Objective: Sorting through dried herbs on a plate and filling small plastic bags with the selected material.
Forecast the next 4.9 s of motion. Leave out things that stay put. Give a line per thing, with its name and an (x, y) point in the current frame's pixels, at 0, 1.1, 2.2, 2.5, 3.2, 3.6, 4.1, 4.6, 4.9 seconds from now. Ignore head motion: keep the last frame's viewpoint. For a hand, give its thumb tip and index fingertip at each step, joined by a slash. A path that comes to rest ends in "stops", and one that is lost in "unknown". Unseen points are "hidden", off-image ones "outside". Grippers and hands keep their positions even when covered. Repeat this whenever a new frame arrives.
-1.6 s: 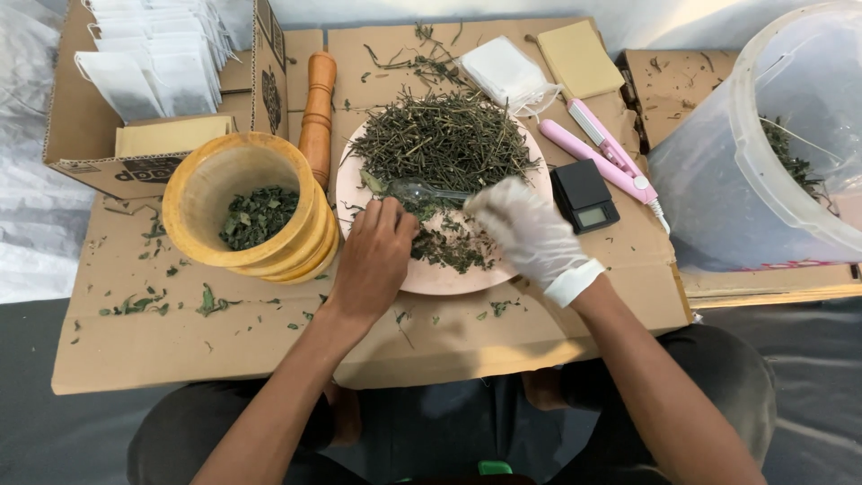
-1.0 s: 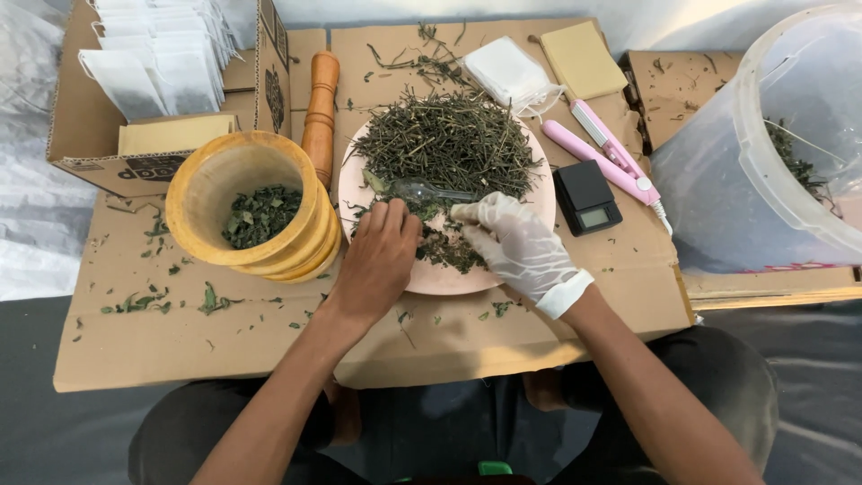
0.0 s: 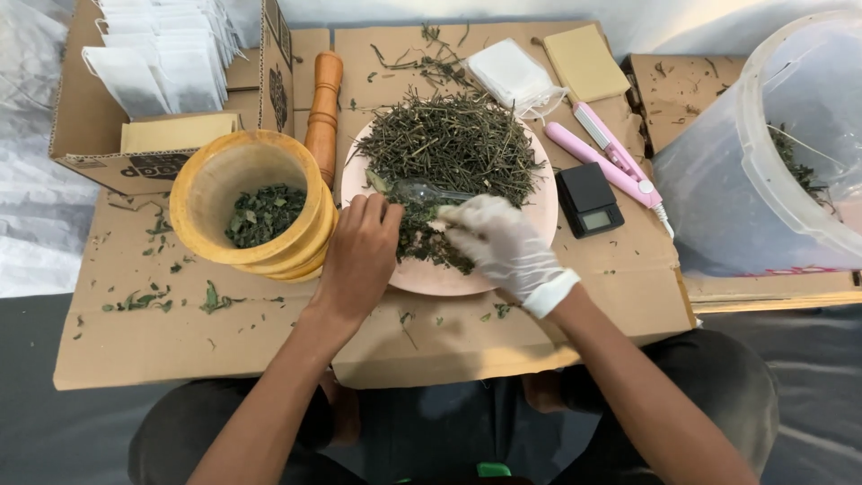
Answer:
pinch of dried leaves: hidden hidden (432, 181) (226, 174) hidden hidden hidden hidden hidden
left hand: (390, 220)/(394, 223) (381, 220)/(401, 207) (421, 231)/(423, 218) (396, 230)/(399, 233) (413, 222)/(416, 234) (422, 223)/(427, 224) (404, 210)/(409, 205) (400, 222)/(406, 216) (404, 220)/(405, 222)
right hand: (442, 232)/(434, 217) (403, 253)/(388, 238) (436, 178)/(425, 161) (224, 161)/(202, 149) (441, 239)/(433, 225) (452, 232)/(458, 212) (504, 201)/(504, 178) (453, 230)/(434, 218) (454, 235)/(442, 222)

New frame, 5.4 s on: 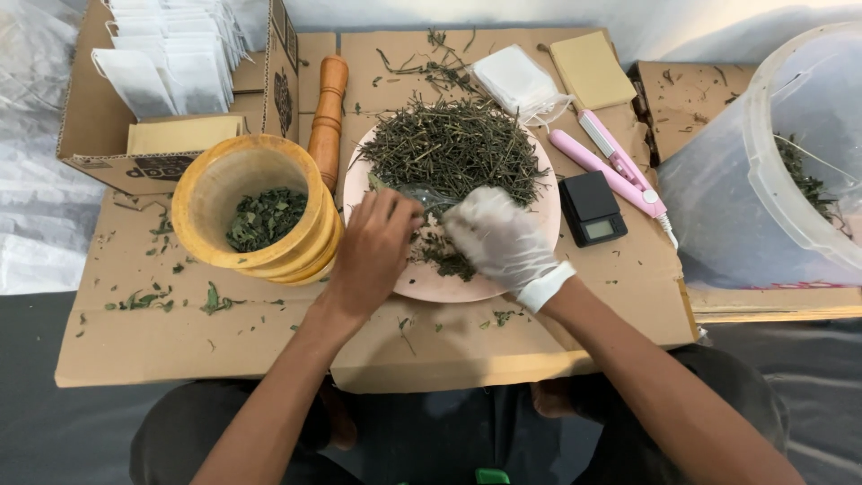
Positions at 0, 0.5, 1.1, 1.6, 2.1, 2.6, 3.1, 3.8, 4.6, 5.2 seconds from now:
pinch of dried leaves: hidden hidden hidden hidden hidden hidden hidden (408, 250) (387, 176) hidden
left hand: (416, 220)/(420, 224) (403, 233)/(405, 229) (412, 223)/(414, 221) (450, 262)/(437, 262) (442, 250)/(436, 250) (397, 227)/(412, 214) (376, 225)/(396, 216) (390, 223)/(409, 216) (402, 228)/(413, 218) (384, 232)/(390, 217)
right hand: (451, 227)/(447, 220) (453, 250)/(455, 238) (459, 246)/(450, 234) (461, 261)/(457, 248) (455, 253)/(448, 241) (489, 208)/(477, 194) (443, 242)/(430, 230) (430, 264)/(410, 254) (394, 190)/(379, 175) (371, 152)/(364, 145)

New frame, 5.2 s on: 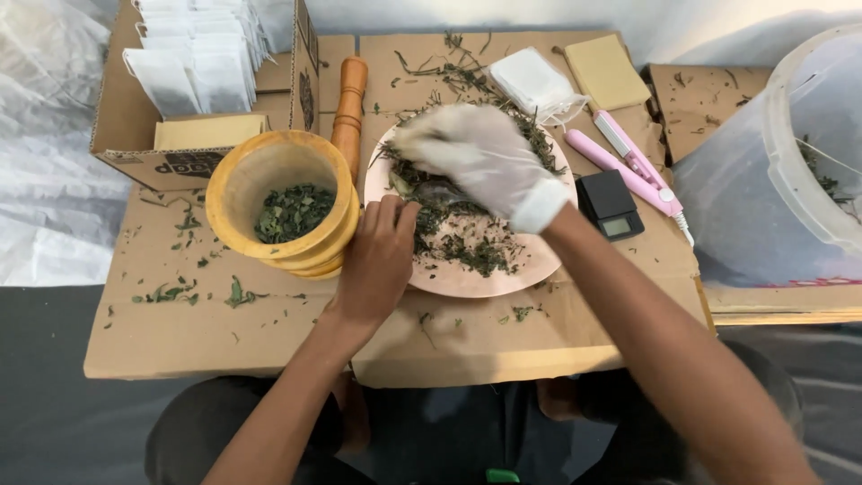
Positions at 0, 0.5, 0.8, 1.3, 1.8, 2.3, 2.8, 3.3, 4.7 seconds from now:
left hand: (405, 227)/(411, 213) (417, 235)/(420, 219) (425, 228)/(433, 210) (433, 234)/(439, 223) (443, 238)/(448, 221) (418, 225)/(430, 218) (444, 225)/(442, 228) (450, 224)/(442, 231) (433, 219)/(425, 224)
right hand: (402, 145)/(394, 139) (476, 235)/(469, 228) (471, 242)/(473, 233) (512, 220)/(515, 205) (482, 230)/(473, 218) (482, 237)/(458, 221) (481, 248)/(466, 237) (481, 246)/(464, 236) (476, 248)/(473, 234)

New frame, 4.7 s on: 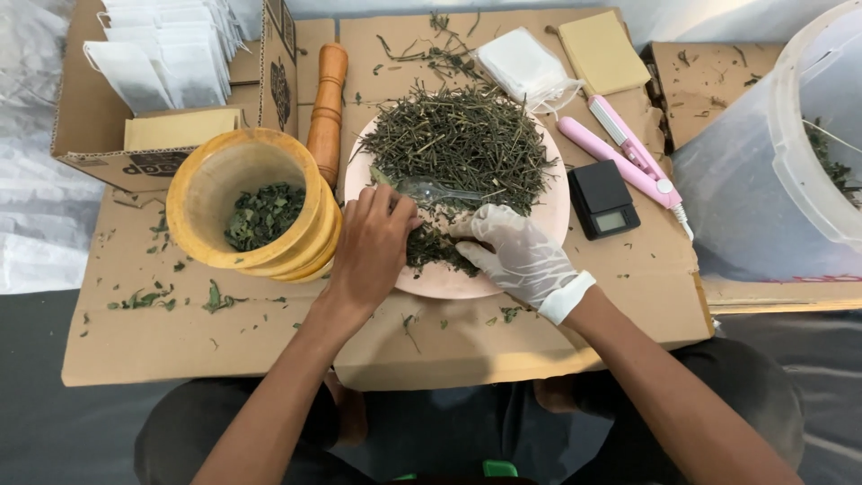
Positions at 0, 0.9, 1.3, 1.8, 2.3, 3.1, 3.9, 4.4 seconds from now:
left hand: (415, 219)/(408, 224) (446, 226)/(452, 214) (454, 229)/(456, 221) (447, 223)/(435, 226) (436, 243)/(436, 241) (437, 242)/(439, 243) (440, 233)/(435, 237) (445, 236)/(444, 236)
right hand: (460, 249)/(457, 234) (450, 232)/(444, 217) (459, 232)/(455, 221) (504, 189)/(500, 160) (466, 262)/(456, 250) (495, 208)/(495, 201) (459, 239)/(458, 227) (506, 192)/(506, 179)

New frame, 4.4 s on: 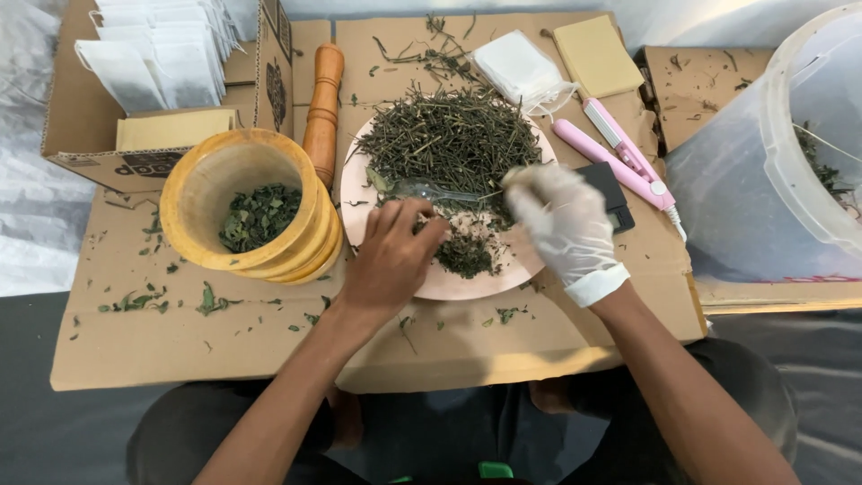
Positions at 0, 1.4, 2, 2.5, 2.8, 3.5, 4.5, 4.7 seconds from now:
pinch of dried leaves: hidden hidden (412, 243) (449, 235) (453, 233) (460, 227) (355, 148) (230, 190)
left hand: (441, 235)/(441, 236) (413, 223)/(418, 224) (393, 234)/(412, 227) (423, 231)/(428, 226) (449, 247)/(444, 237) (441, 227)/(448, 222) (423, 228)/(430, 227) (412, 233)/(420, 228)
right hand: (502, 192)/(502, 179) (472, 249)/(475, 231) (438, 266)/(415, 244) (450, 243)/(447, 225) (453, 247)/(457, 224) (461, 231)/(465, 216) (354, 145)/(358, 124) (224, 185)/(217, 174)

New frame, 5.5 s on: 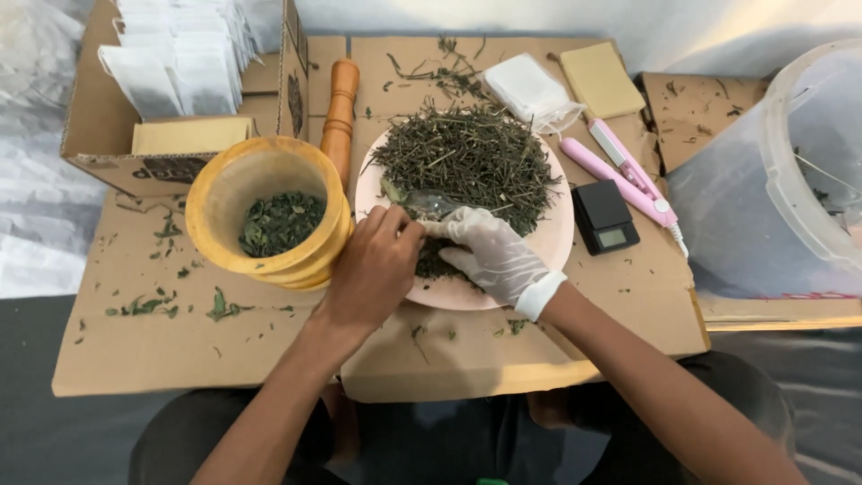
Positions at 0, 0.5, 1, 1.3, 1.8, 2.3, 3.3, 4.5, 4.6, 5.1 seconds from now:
left hand: (414, 242)/(419, 241) (421, 252)/(423, 251) (430, 248)/(430, 251) (443, 255)/(441, 255) (447, 247)/(445, 247) (453, 246)/(450, 246) (424, 242)/(422, 242) (435, 235)/(432, 240) (434, 232)/(426, 230) (433, 234)/(426, 237)
right hand: (441, 252)/(425, 232) (451, 254)/(444, 242) (461, 255)/(452, 242) (469, 252)/(457, 237) (464, 250)/(459, 235) (466, 258)/(464, 247) (477, 236)/(470, 223) (503, 205)/(504, 207) (517, 210)/(519, 208) (501, 267)/(490, 255)

